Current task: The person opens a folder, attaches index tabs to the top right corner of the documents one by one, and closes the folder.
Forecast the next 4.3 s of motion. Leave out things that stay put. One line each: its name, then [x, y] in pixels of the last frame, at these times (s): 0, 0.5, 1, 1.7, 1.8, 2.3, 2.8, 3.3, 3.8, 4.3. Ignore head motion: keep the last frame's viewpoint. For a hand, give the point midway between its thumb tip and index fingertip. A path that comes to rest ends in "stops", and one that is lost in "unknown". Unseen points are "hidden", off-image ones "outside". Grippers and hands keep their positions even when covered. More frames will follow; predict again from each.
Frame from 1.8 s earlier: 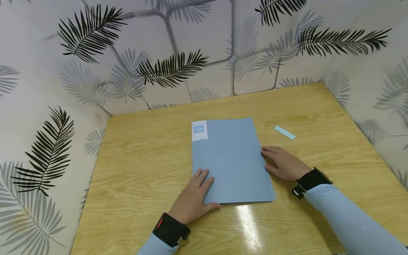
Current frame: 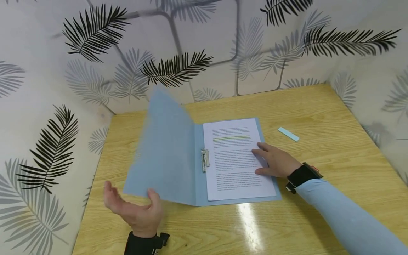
pad of light blue index tabs: [289, 134] [289, 134] [289, 134] [289, 134] [289, 134] [289, 134] [287, 135] [240, 158] [223, 173] [221, 175]
left hand: [141, 182] [188, 183] [220, 183] [219, 183] [218, 184] [221, 185] [217, 176] [215, 167] [218, 169] [220, 172]

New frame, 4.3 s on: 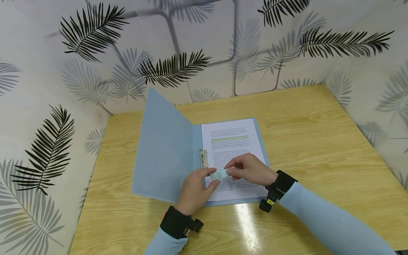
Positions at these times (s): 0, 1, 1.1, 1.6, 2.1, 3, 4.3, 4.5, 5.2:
pad of light blue index tabs: [219, 174] [221, 166] [220, 166] [218, 167] [220, 166] [237, 157] [289, 146] [288, 145] [295, 148]
left hand: [218, 172] [213, 168] [214, 169] [216, 171] [213, 170] [209, 169] [209, 169] [209, 169] [215, 171]
right hand: [225, 168] [226, 164] [225, 163] [221, 166] [223, 165] [239, 159] [286, 146] [285, 144] [218, 170]

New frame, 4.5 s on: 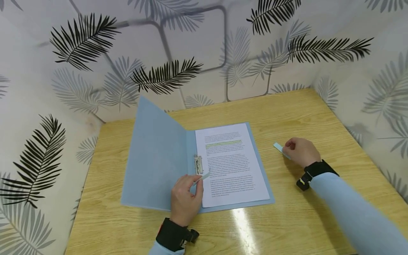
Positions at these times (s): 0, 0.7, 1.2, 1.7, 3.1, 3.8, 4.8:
single light blue index tab: [205, 176] [210, 177] [211, 175] [230, 156] [241, 136] [240, 128] [237, 128]
left hand: [203, 174] [209, 176] [216, 179] [204, 186] [215, 168] [215, 167] unknown
right hand: [277, 146] [212, 175] [213, 172] [230, 156] [237, 135] [239, 128] [234, 128]

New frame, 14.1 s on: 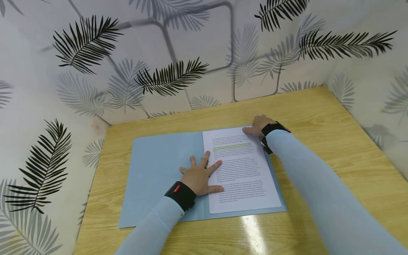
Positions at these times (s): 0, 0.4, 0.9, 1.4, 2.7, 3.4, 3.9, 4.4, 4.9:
right hand: [248, 130] [247, 131] [247, 130] [248, 127] [252, 158] [252, 157] [252, 158] [251, 158] [261, 149]

